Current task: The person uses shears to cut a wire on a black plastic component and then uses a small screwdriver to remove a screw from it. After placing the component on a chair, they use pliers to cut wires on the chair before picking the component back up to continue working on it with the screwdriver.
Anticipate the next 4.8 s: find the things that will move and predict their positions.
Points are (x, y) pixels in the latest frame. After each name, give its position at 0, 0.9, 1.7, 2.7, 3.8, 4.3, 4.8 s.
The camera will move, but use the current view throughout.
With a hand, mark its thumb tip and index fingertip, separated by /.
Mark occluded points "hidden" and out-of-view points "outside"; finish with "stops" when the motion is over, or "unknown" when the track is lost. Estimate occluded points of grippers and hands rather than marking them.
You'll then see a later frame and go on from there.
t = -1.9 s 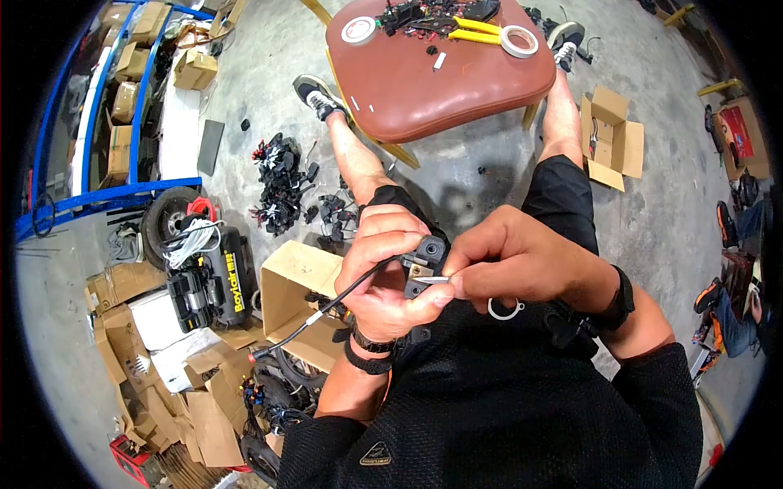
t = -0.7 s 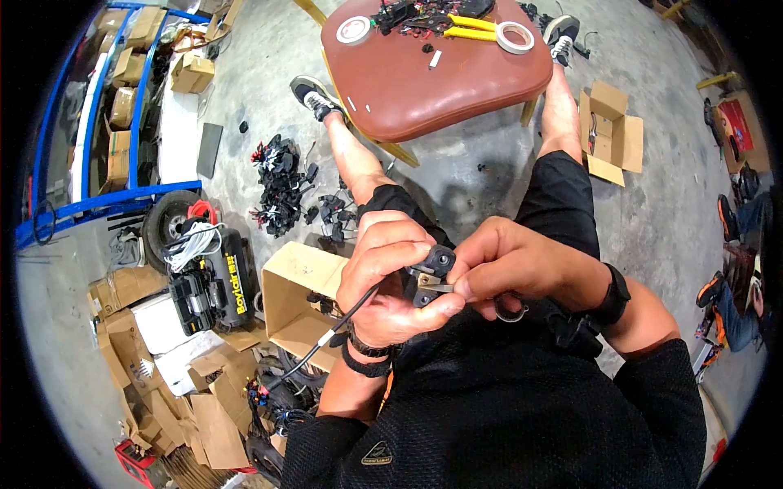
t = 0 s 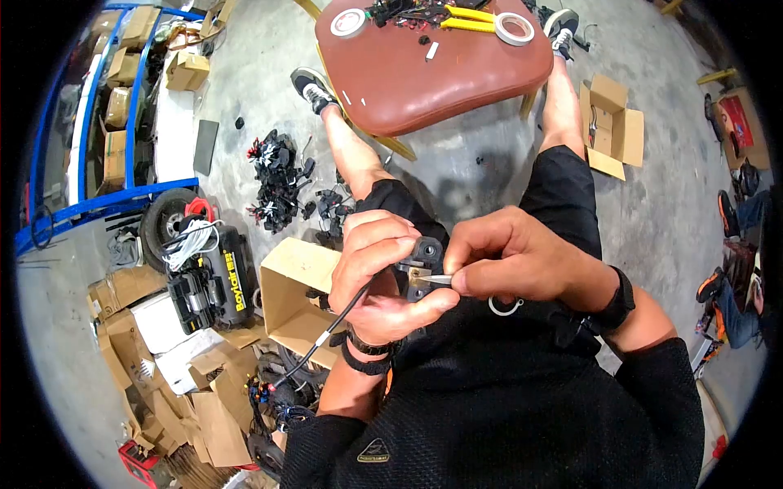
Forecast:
black plastic component with cable: (420, 268) (426, 279) (422, 275) (415, 268) (409, 275) (398, 265) (366, 211)
small metal scissors: (448, 281) (449, 294) (445, 295) (454, 284) hidden hidden (409, 190)
left hand: (463, 292)/(414, 242) (473, 312)/(421, 251) (464, 317)/(415, 249) (451, 302)/(411, 246) (426, 301)/(403, 257) (422, 278)/(405, 243) (392, 230)/(355, 197)
right hand: (459, 287)/(459, 289) (459, 298)/(466, 303) (450, 300)/(457, 304) (465, 293)/(469, 296) outside (383, 389)/(320, 365) (422, 197)/(414, 187)

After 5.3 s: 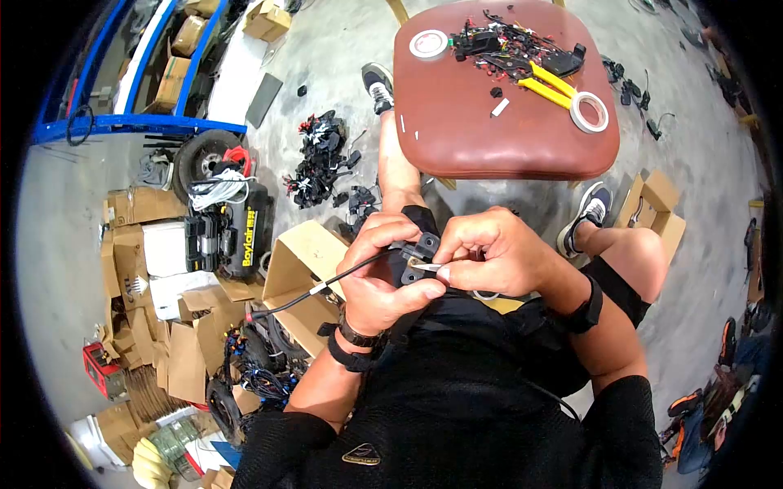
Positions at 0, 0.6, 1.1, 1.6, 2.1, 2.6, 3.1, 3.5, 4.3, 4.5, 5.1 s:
black plastic component with cable: (416, 259) (407, 268) (416, 283) (415, 288) (417, 279) (419, 282) (422, 286) (422, 284) (423, 289) (421, 287) (422, 283)
small metal scissors: (437, 268) (440, 277) (448, 293) (448, 295) (454, 279) (450, 296) (447, 296) (445, 291) stops
left hand: (446, 297)/(414, 229) (448, 292)/(415, 243) (457, 306)/(424, 255) (459, 304)/(418, 261) (453, 285)/(422, 247) (436, 275)/(412, 256) (432, 281)/(412, 258) (431, 281)/(414, 261) (439, 291)/(425, 266) (438, 288)/(421, 264) (427, 279)/(415, 261)
right hand: (444, 278)/(449, 274) (449, 282)/(444, 282) (461, 294)/(456, 299) (459, 299)/(460, 302) (463, 283)/(460, 284) (458, 298)/(463, 299) (457, 297)/(460, 296) (457, 296)/(456, 293) (459, 297)/(459, 298) (460, 292)/(461, 294) (451, 292)/(450, 294)

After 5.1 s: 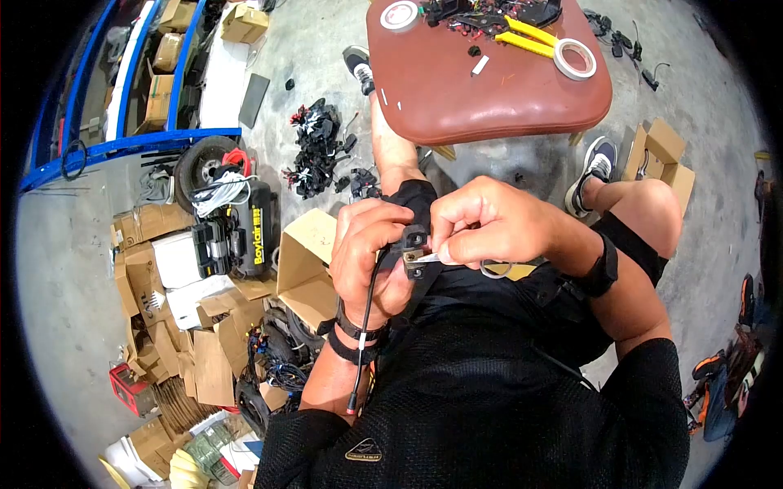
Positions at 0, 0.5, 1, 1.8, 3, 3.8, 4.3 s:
small metal scissors: (436, 258) (437, 284) (437, 259) (436, 244) (430, 250) stops
right hand: (443, 258)/(443, 261) (448, 281)/(445, 285) (446, 259)/(447, 265) (444, 245)/(441, 249) (441, 254)/(445, 252) stops

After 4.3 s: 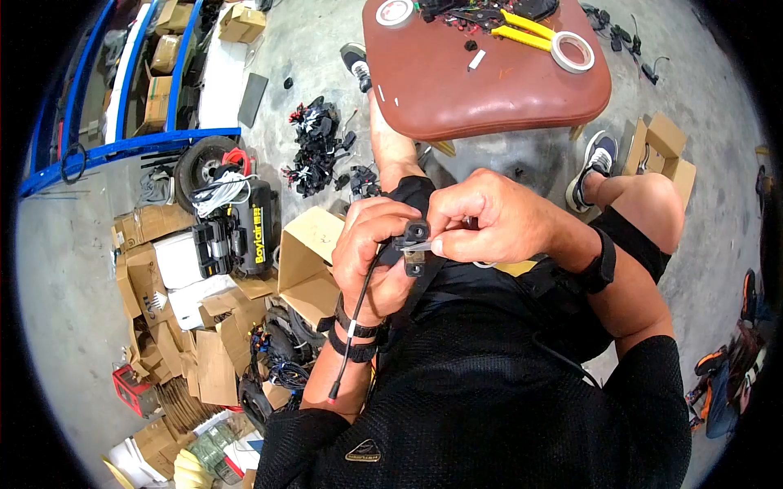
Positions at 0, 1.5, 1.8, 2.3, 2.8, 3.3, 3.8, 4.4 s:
black plastic component with cable: (411, 247) (403, 227) (395, 227) (405, 233) (403, 238) (399, 241) (392, 241) (393, 250)
small metal scissors: (428, 246) (430, 221) (429, 221) (432, 234) (428, 236) (417, 245) (415, 246) (415, 252)
left hand: (425, 250)/(406, 225) (425, 228)/(401, 211) (422, 230)/(396, 212) (428, 245)/(403, 219) (428, 244)/(407, 218) (418, 243)/(401, 226) (413, 244)/(396, 226) (409, 251)/(395, 230)
right hand: (439, 249)/(445, 247) (443, 225)/(446, 226) (441, 222)/(446, 223) (446, 234)/(447, 236) (446, 236)/(443, 233) (447, 248)/(441, 242) (442, 251)/(437, 246) (442, 262)/(454, 253)

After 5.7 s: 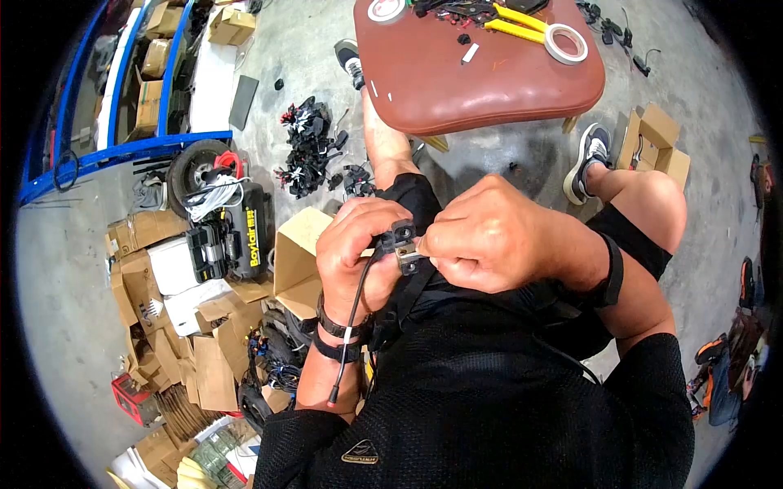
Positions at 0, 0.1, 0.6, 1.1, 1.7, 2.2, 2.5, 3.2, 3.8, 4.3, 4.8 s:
black plastic component with cable: (400, 246) (401, 242) (387, 217) (395, 211) (398, 219) (402, 218) (400, 219) (392, 224) (393, 222) (394, 222) (388, 229)
small metal scissors: (415, 254) (417, 251) (426, 227) (430, 215) (427, 213) (427, 210) (425, 212) (419, 225) (420, 220) (421, 223) (418, 231)
left hand: (410, 248)/(399, 225) (411, 244)/(401, 221) (399, 221)/(383, 193) (393, 222)/(390, 193) (416, 237)/(405, 196) (433, 236)/(406, 188) (430, 234)/(401, 193) (426, 236)/(396, 197) (429, 235)/(398, 195) (429, 236)/(399, 196) (423, 239)/(394, 205)
right hand: (444, 262)/(457, 250) (444, 258)/(457, 246) (450, 228)/(444, 227) (451, 218)/(455, 215) (450, 221)/(459, 212) (453, 221)/(461, 210) (451, 228)/(458, 217) (447, 237)/(449, 228) (448, 230)/(453, 221) (447, 234)/(452, 226) (444, 233)/(450, 227)

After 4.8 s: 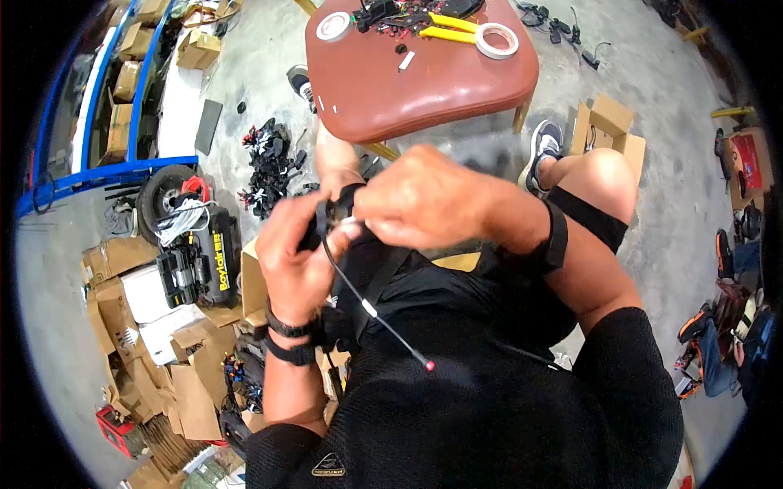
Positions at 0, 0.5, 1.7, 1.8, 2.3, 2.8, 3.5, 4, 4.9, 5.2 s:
black plastic component with cable: (325, 221) (315, 85) (355, 9) (360, 6) (366, 3) (370, 6) (370, 10) (362, 9) (358, 7) (357, 5)
small metal scissors: (351, 220) (345, 82) (377, 2) outside (390, 2) (392, 5) (393, 12) (388, 11) (382, 2) (384, 1)
left hand: (359, 229)/(329, 199) (348, 94)/(320, 54) (374, 20)/outside (377, 18)/outside (382, 16)/outside (387, 20)/outside (383, 24)/(383, 3) (380, 21)/(377, 2) (386, 15)/outside (390, 12)/outside
right hand: (376, 220)/(381, 213) (376, 79)/(376, 76) (392, 0)/outside (393, 2)/outside (407, 3)/outside (408, 6)/(416, 3) (409, 10)/(414, 10) (405, 8)/(405, 8) (395, 2)/(399, 2) (397, 1)/(403, 1)

